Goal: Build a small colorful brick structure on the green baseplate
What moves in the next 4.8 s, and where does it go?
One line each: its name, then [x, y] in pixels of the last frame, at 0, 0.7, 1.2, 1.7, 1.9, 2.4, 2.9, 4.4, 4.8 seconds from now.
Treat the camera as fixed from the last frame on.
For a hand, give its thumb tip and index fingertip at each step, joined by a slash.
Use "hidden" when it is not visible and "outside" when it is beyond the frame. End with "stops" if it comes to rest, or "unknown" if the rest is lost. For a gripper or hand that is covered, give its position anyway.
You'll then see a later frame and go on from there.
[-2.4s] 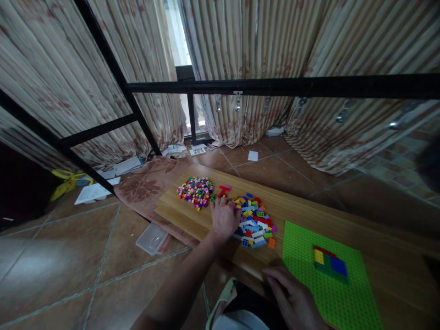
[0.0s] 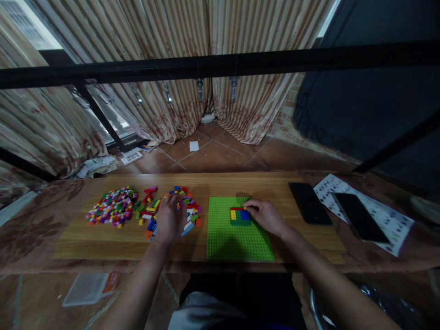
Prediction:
left hand: [184, 203]/[187, 199] [234, 207]/[239, 203] [242, 207]/[242, 206] [241, 209]/[244, 208] [235, 200]/[238, 201] [212, 209]/[221, 200] [222, 206]/[226, 195] [229, 238]/[230, 226] [235, 240]/[242, 231]
right hand: [248, 208]/[241, 208] [247, 207]/[242, 207] [246, 210]/[243, 207] [247, 209]/[244, 205] [257, 201]/[254, 197] [270, 212]/[263, 201] [266, 207]/[258, 194] [260, 245]/[258, 231] [248, 240]/[242, 232]

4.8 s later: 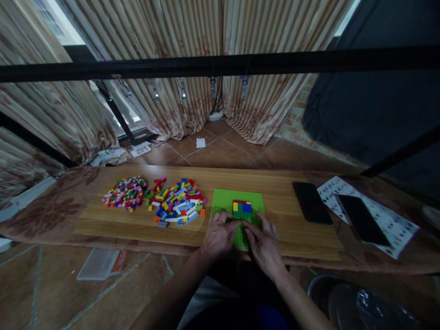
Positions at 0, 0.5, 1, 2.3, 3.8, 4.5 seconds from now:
long white brick: hidden hidden hidden hidden [211, 233] [247, 217]
left hand: [236, 230]/[243, 222] [236, 226]/[241, 221] [231, 225]/[238, 221] [166, 227]/[171, 222] [205, 236]/[211, 236] [230, 218]/[234, 216]
right hand: [248, 231]/[243, 223] [248, 230]/[244, 221] [250, 228]/[245, 221] [202, 232]/[198, 227] [212, 240]/[207, 225] [255, 218]/[251, 217]

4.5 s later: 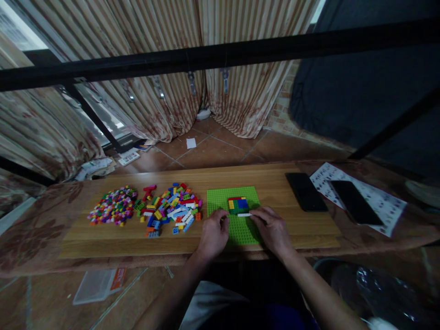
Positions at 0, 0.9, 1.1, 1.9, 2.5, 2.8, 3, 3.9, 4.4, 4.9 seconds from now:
left hand: [226, 219]/[231, 216] [231, 215]/[230, 213] [232, 213]/[229, 212] [231, 213]/[229, 211] [234, 214]/[229, 212] [233, 214]/[228, 211] [233, 214]/[228, 211] [229, 212]/[228, 210] [220, 232]/[223, 230] [208, 239]/[210, 238]
right hand: [252, 216]/[248, 215] [250, 215]/[247, 212] [256, 213]/[252, 210] [257, 209]/[253, 209] [252, 210]/[251, 211] [250, 210]/[250, 210] [249, 210]/[251, 210] [260, 204]/[257, 208] [228, 196]/[233, 181] [218, 202]/[221, 186]

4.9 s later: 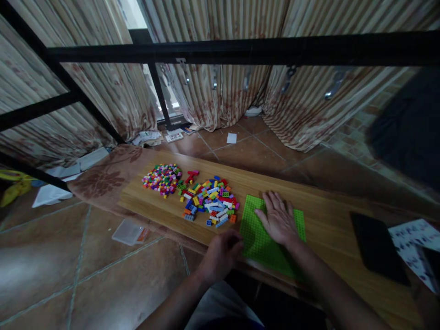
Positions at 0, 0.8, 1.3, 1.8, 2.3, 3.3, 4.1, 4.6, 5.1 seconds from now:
left hand: [243, 245]/[245, 244] [207, 225]/[210, 223] [214, 227]/[215, 223] [206, 225]/[210, 217] [214, 224]/[217, 221] [266, 234]/[270, 228] [271, 226]/[267, 223] stops
right hand: [258, 209]/[265, 193] [330, 215]/[315, 206] [319, 242]/[310, 233] [313, 243]/[307, 234] [313, 242]/[306, 234] [312, 241]/[304, 233] [310, 241]/[304, 234] [310, 241]/[302, 233] [316, 239]/[308, 230]

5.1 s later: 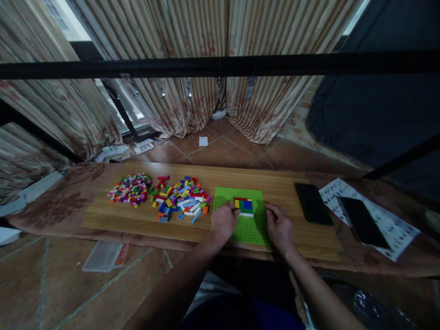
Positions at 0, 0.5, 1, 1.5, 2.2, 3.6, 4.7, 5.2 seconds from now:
green baseplate: [239, 214] [239, 215] [231, 225] [232, 228] [233, 228] [233, 220] stops
left hand: [239, 211]/[235, 211] [228, 192]/[232, 189] [224, 206]/[228, 200] [232, 246]/[235, 229] [237, 245]/[235, 229] [229, 230]/[231, 215] [226, 233]/[231, 225] [225, 233]/[231, 226]
right hand: [269, 211]/[264, 206] [270, 193]/[259, 186] [260, 205]/[250, 196] [255, 238]/[252, 229] [247, 238]/[246, 230] [244, 229]/[240, 219] [231, 224]/[232, 222] [232, 224]/[232, 223]

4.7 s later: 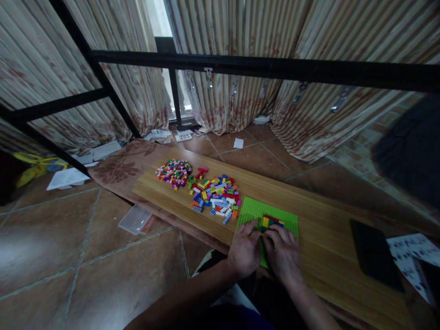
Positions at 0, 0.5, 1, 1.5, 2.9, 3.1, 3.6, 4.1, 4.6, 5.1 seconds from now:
right hand: [265, 237]/[264, 235] [265, 236]/[265, 236] [266, 234]/[265, 234] [268, 236]/[265, 235] [284, 246]/[280, 233] [273, 246]/[270, 233] [274, 247]/[267, 234] [287, 244]/[283, 229] [297, 249]/[290, 236] [291, 245]/[284, 233]

